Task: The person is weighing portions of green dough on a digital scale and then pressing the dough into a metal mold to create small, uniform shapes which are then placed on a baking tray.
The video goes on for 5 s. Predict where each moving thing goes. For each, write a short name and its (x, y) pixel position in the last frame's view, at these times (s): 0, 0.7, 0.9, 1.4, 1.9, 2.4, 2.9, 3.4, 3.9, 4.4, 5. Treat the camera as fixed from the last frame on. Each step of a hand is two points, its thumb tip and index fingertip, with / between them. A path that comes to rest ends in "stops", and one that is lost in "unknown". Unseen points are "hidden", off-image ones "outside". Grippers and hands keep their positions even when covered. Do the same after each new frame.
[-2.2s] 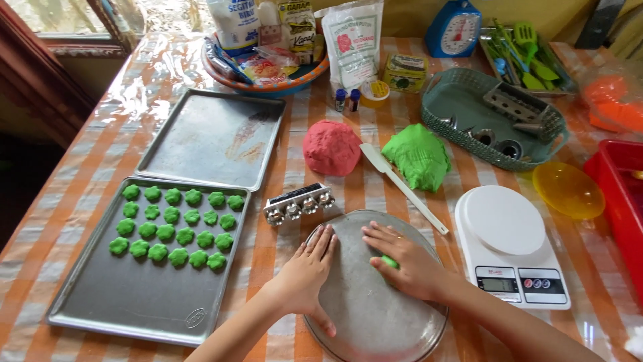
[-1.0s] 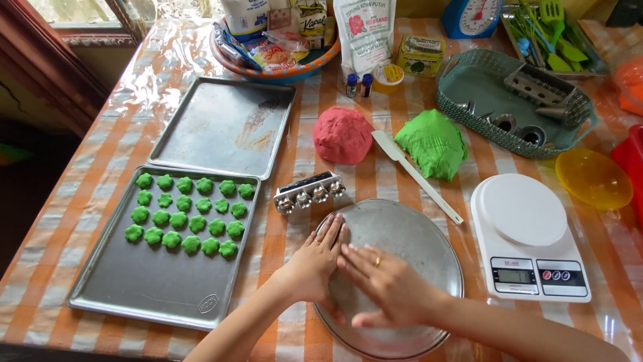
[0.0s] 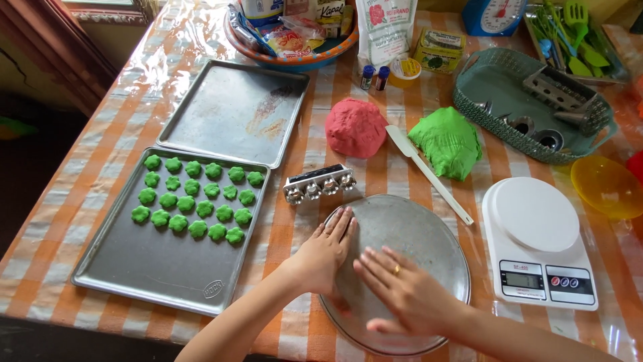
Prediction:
small green dough ball: hidden (420, 254) (396, 276) (427, 288) (428, 285) stops
left hand: (346, 320)/(355, 219) (346, 322)/(355, 219) (345, 322)/(354, 220) (345, 321)/(355, 219) (346, 316)/(355, 219) (346, 319)/(355, 218) (341, 303)/(356, 219) (346, 320)/(354, 219) stops
right hand: (367, 326)/(357, 265) (410, 269)/(417, 212) (380, 303)/(372, 243) (435, 330)/(449, 267) (368, 308)/(362, 250) (445, 314)/(451, 257) (354, 285)/(353, 242) (430, 314)/(420, 289) (357, 270)/(359, 240) (426, 329)/(437, 274) (361, 314)/(356, 260)

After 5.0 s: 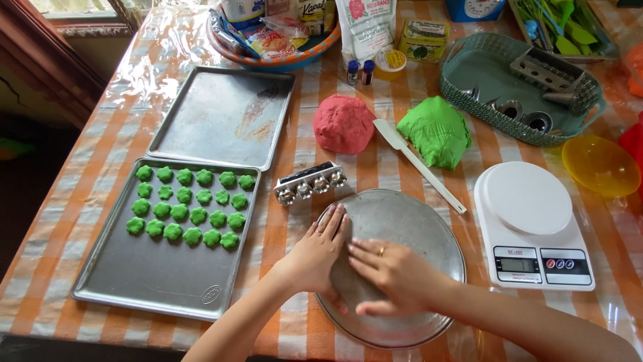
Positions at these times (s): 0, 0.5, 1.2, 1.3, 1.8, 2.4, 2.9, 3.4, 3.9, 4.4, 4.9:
small green dough ball: (421, 274) (424, 274) (406, 287) (413, 291) (411, 253) (411, 280) (401, 243) (404, 274) (390, 257) (409, 271) (408, 265)
right hand: (357, 311)/(350, 258) (433, 302)/(422, 261) outside/(374, 304) outside/(399, 310) (400, 267)/(391, 217) (410, 343)/(395, 292) (388, 261)/(377, 203) (409, 351)/(381, 297) (370, 282)/(364, 224) (407, 324)/(397, 252) (363, 284)/(355, 231)

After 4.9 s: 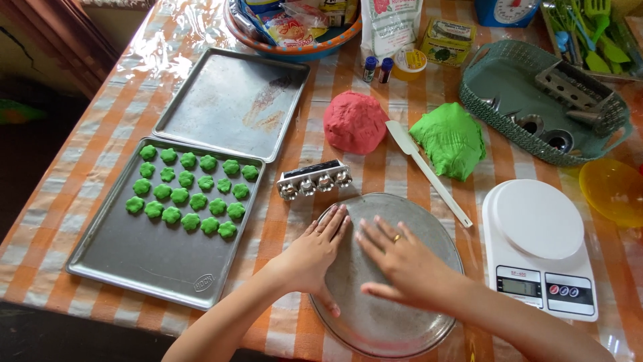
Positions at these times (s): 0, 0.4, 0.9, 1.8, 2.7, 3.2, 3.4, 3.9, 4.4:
small green dough ball: (410, 275) (411, 270) (385, 236) (375, 241) (371, 233) (378, 236) (376, 236) stops
left hand: (336, 320)/(348, 216) (344, 312)/(348, 214) (374, 253)/(369, 221) (375, 253)/(375, 232) (371, 242)/(366, 221) (372, 261)/(368, 221) (373, 256)/(370, 223) (376, 248)/(373, 227) (371, 243)/(372, 243)
right hand: (360, 288)/(358, 233) (413, 296)/(384, 238) (394, 261)/(387, 209) (380, 253)/(376, 234) (385, 243)/(385, 218) (395, 232)/(382, 214) (384, 256)/(376, 216) (379, 247)/(374, 240) (384, 249)/(380, 243)

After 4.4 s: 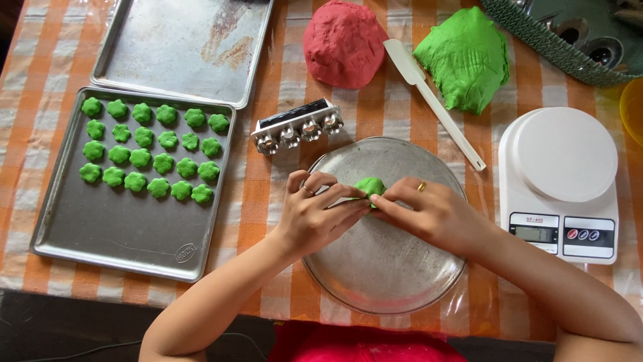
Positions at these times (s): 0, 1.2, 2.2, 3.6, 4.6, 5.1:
small green dough ball: (370, 191) (374, 198) (370, 198) (368, 199) (380, 217) (381, 221)
round metal plate: (385, 225) (385, 225) (385, 225) (385, 225) (389, 247) (391, 250)
left hand: (367, 203)/(367, 203) (370, 210)/(363, 190) (369, 214)/(363, 203) (372, 216)/(362, 205) (378, 234)/(371, 223) (370, 222)/(368, 214)
right hand: (382, 210)/(377, 202) (381, 220)/(376, 188) (380, 217)/(374, 199) (375, 213)/(374, 204) (393, 231)/(390, 219) (386, 228)/(384, 216)

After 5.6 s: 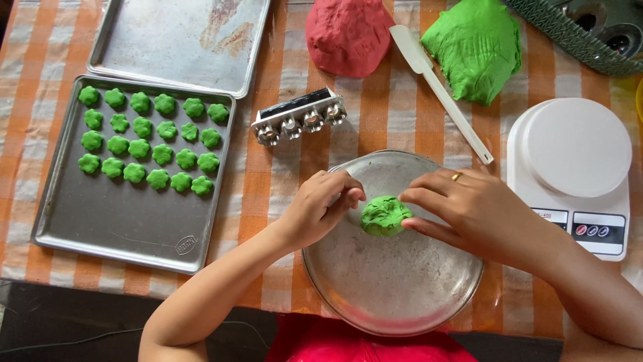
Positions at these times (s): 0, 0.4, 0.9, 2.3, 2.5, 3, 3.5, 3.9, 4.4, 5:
left hand: (357, 195)/(359, 199) (385, 231)/(378, 219) (374, 200)/(378, 196) (379, 248)/(369, 202) (373, 231)/(365, 214) (385, 240)/(372, 221) (347, 193)/(358, 187) (346, 186)/(357, 183) (340, 180)/(353, 168) (363, 242)/(386, 194)
right hand: (406, 225)/(404, 199) (397, 226)/(403, 219) (395, 195)/(394, 182) (407, 228)/(408, 202) (409, 224)/(406, 216) (413, 236)/(384, 192) (372, 244)/(362, 210) (377, 244)/(365, 184) (369, 242)/(358, 226) (382, 255)/(408, 226)

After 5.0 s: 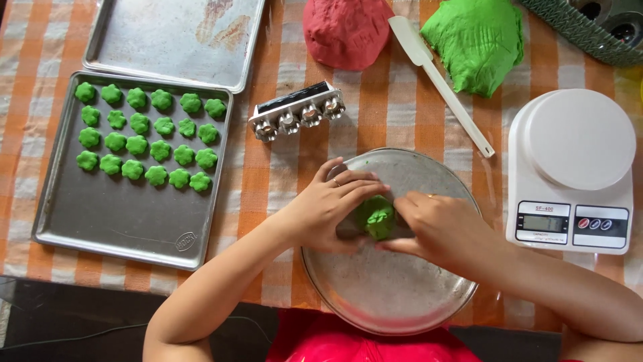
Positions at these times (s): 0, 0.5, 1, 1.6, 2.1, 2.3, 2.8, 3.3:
small green dough ball: (376, 216) (375, 205) (373, 204) (368, 209) (369, 218) (385, 246) (384, 213) (388, 215)
left hand: (362, 237)/(385, 189) (375, 227)/(375, 184) (377, 223)/(369, 188) (377, 221)/(344, 202) (385, 255)/(368, 191) (377, 266)/(362, 193) (386, 228)/(389, 204) (361, 205)/(379, 174)
right hand: (382, 250)/(407, 220) (373, 234)/(372, 188) (356, 235)/(366, 186) (355, 223)/(381, 182) (370, 217)/(361, 191) (393, 226)/(360, 219) (404, 238)/(395, 197) (392, 244)/(387, 217)

